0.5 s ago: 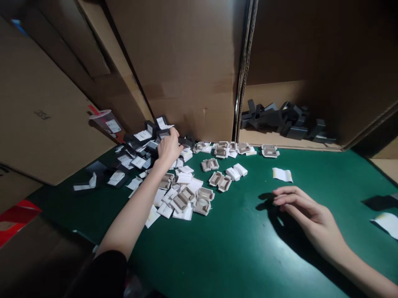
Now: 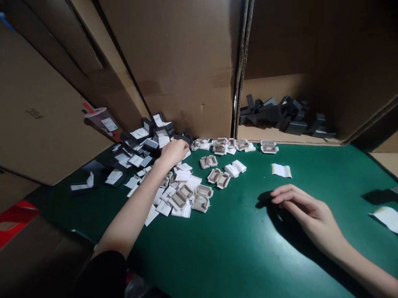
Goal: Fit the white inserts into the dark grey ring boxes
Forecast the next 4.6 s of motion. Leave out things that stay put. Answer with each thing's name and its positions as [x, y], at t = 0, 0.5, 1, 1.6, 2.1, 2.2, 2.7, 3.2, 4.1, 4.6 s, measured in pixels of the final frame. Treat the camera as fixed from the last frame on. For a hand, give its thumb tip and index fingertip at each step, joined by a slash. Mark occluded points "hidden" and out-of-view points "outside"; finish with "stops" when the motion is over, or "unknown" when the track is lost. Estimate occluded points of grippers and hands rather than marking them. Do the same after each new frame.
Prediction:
open white cardboard insert: [202, 199] [202, 199] [202, 199] [202, 199] [202, 199] [202, 199] [202, 199] [221, 216] [242, 197] [242, 197]
pile of white inserts and paper slips: [176, 192] [176, 192] [176, 192] [176, 192] [176, 192] [176, 192] [174, 199] [188, 202] [197, 196] [197, 196]
small bunch of white inserts: [202, 145] [202, 145] [206, 145] [217, 153] stops
bunch of dark grey ring boxes: [313, 126] [313, 126] [313, 126] [313, 126] [313, 126] [313, 126] [313, 126] [313, 126] [313, 126] [291, 113]
left hand: [188, 149]/[188, 149] [187, 149]/[180, 147] [214, 156]/[210, 144] [187, 154]/[188, 152] [187, 165]/[190, 165] [178, 159]/[180, 161] [157, 186]/[162, 177] [165, 195]/[164, 182] [287, 253]/[289, 248] [275, 242]/[276, 239]
right hand: [282, 200]/[276, 205] [281, 201]/[276, 208] [280, 201]/[275, 210] [279, 203]/[274, 212] [279, 204]/[274, 213] [278, 205]/[274, 213] [278, 206]/[275, 213] [278, 207]/[275, 214] [295, 185]/[286, 188] [284, 122]/[300, 110]

